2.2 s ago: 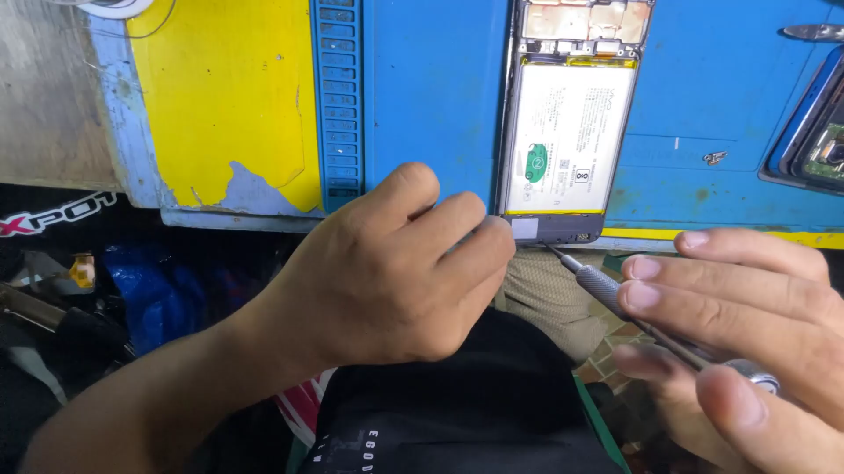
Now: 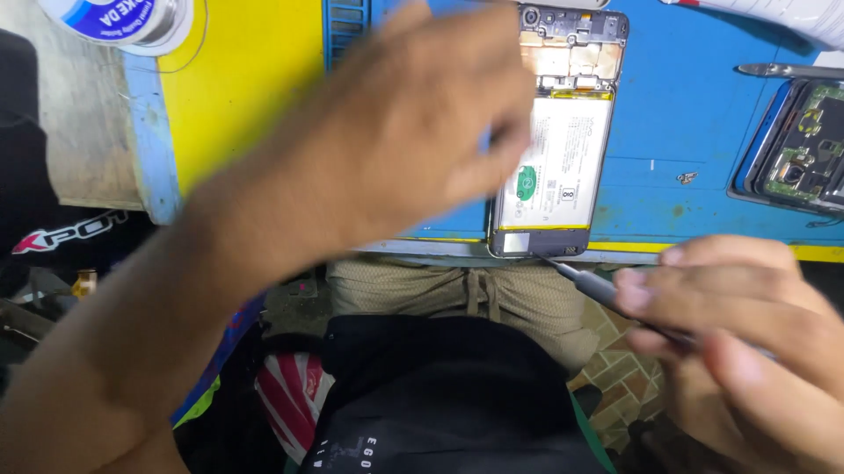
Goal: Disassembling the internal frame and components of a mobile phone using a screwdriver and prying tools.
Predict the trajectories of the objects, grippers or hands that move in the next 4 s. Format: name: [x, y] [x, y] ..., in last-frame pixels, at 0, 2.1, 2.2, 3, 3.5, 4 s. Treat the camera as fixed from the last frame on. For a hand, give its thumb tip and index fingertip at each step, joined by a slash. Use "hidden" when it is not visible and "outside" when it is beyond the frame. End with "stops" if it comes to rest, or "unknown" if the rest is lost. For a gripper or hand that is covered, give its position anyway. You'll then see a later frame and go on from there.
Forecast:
silver precision screwdriver: [646, 316] [650, 312] [646, 312] [725, 302] [653, 329] [604, 313]
right hand: [646, 324]/[722, 345] [642, 327]/[668, 318] [649, 331]/[667, 323] [757, 320]/outside [666, 333]/[661, 309] [682, 361]/[605, 290]

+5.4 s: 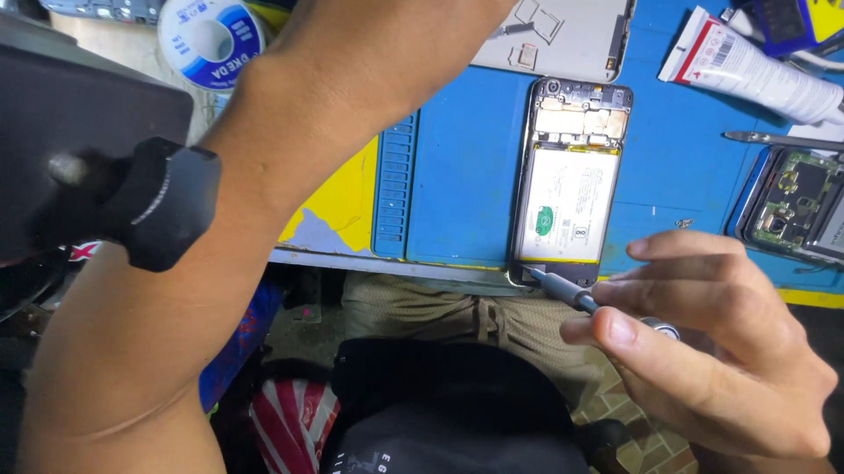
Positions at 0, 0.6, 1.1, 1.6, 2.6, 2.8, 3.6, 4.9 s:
silver precision screwdriver: [593, 303] [579, 307] [580, 318] [623, 360] [587, 338] [580, 342] [622, 337] [651, 375]
right hand: [599, 331]/[591, 308] [596, 326]/[582, 310] [593, 350]/[595, 343] [663, 411]/[620, 346] [613, 385]/[592, 346] [568, 396]/[591, 347] [711, 388]/[639, 339] [639, 447]/[676, 372]

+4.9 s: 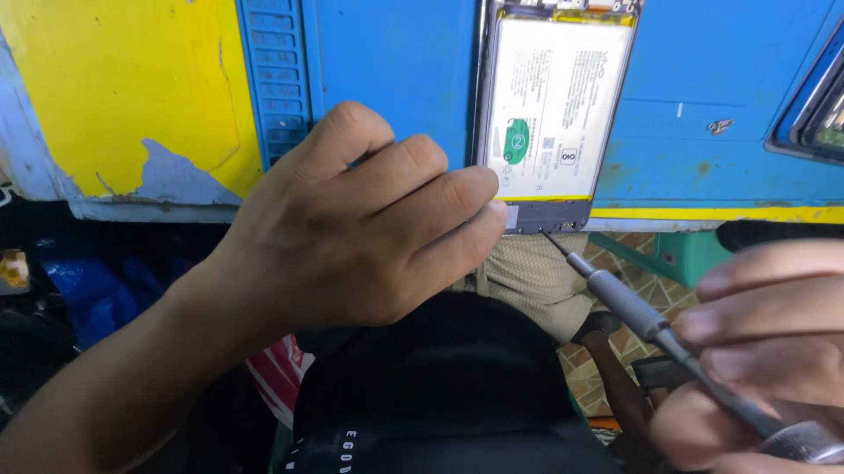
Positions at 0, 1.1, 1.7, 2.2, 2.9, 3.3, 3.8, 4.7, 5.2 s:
silver precision screwdriver: [670, 342] [677, 319] [790, 149] [745, 67] stops
curved metal tweezers: hidden hidden hidden outside outside [812, 248] [644, 240] [603, 235] [595, 245]
left hand: [489, 201]/[492, 201] [494, 209]/[487, 203] [521, 185]/[472, 219] [518, 237]/[524, 212] [514, 232]/[522, 200] [528, 230]/[527, 206] [530, 195]/[526, 196] [553, 205]/[529, 189] [572, 198]/[542, 211]
right hand: [648, 426]/[706, 342] [702, 374]/[668, 329] [815, 126]/[804, 118] outside outside [726, 233]/[784, 212] [620, 259]/[628, 224] [602, 256]/[602, 213] [588, 256]/[596, 233]

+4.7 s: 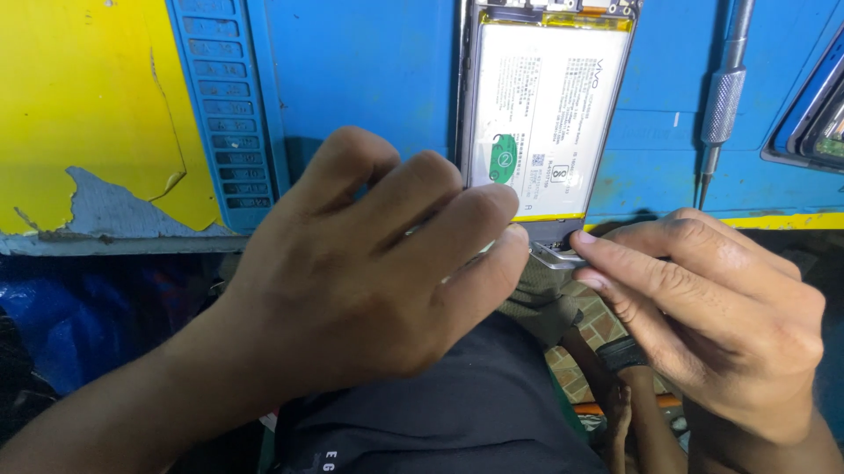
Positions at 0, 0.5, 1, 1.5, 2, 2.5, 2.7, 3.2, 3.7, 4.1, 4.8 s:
curved metal tweezers: [580, 263] [573, 273] [551, 281] [549, 280] [552, 276] [555, 271] [556, 269] [592, 263] [583, 284] [567, 281] [560, 280]
left hand: [527, 233]/[500, 218] [546, 229]/[514, 244] [547, 240]/[524, 242] [544, 245]/[515, 262] [547, 242]/[522, 254] [547, 237]/[528, 242] [542, 233]/[523, 236] [550, 232]/[524, 241] [553, 245]/[527, 254] [545, 244]/[525, 251] [542, 244]/[522, 248]
right hand: [581, 280]/[580, 236] [566, 279]/[574, 256] [556, 283]/[559, 265] [552, 282]/[559, 263] [555, 276]/[557, 261] [560, 274]/[561, 255] [560, 275]/[562, 250] [582, 263]/[592, 240] [574, 286]/[577, 265] [561, 287]/[564, 258] [563, 294]/[559, 256]

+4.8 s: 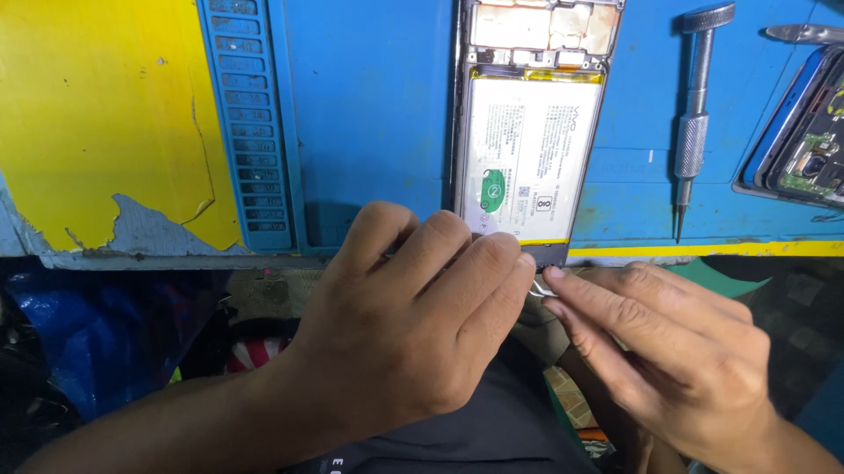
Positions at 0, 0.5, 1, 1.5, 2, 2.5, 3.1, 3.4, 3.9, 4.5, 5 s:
silver precision screwdriver: [692, 121] [692, 121] [692, 121] [692, 121] [692, 121] [692, 121] [692, 121] [692, 121] [692, 121] [692, 121] [758, 121]
curved metal tweezers: [549, 295] [546, 292] [546, 293] [543, 293] [536, 295] [537, 291] [538, 287] [538, 281] [687, 189] [719, 62] [729, 88]
left hand: [530, 261]/[512, 265] [537, 265]/[515, 273] [528, 264]/[513, 269] [525, 262]/[511, 269] [527, 263]/[514, 269] [529, 252]/[500, 271] [534, 254]/[504, 271] [522, 262]/[510, 251] [526, 243]/[488, 289] [345, 9]/[355, 50] unknown
right hand: [554, 309]/[549, 274] [550, 297]/[552, 274] [555, 319]/[550, 271] [544, 298]/[547, 277] [545, 301]/[543, 276] [556, 310]/[545, 269] [558, 293]/[544, 260] [554, 289]/[545, 256] [678, 197]/[691, 143] [692, 93]/[743, 43] [726, 149]/[772, 122]

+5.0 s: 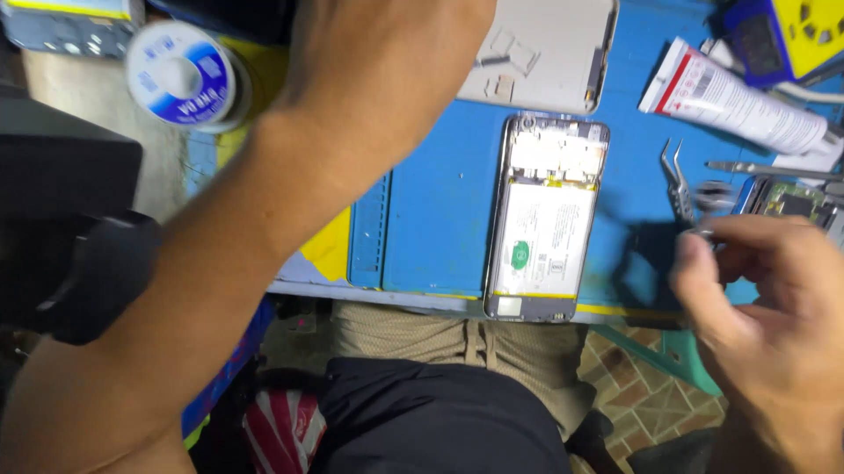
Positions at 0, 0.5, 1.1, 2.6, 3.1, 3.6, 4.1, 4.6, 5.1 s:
opened phone with white battery: [547, 219] [547, 219] [547, 219] [548, 228] [555, 235] [608, 211] [597, 208] [541, 252] [534, 257]
silver precision screwdriver: [705, 230] [741, 332] [661, 403] [656, 407] [719, 384] [821, 303] [805, 308] [608, 372] [686, 255]
right hand: [690, 247]/[718, 231] [707, 325]/[724, 321] [638, 386]/[630, 353] [665, 450]/[660, 391] [753, 398]/[744, 386] [647, 302]/[694, 275] [644, 305]/[682, 288] [566, 345]/[558, 332] [658, 271]/[628, 236]

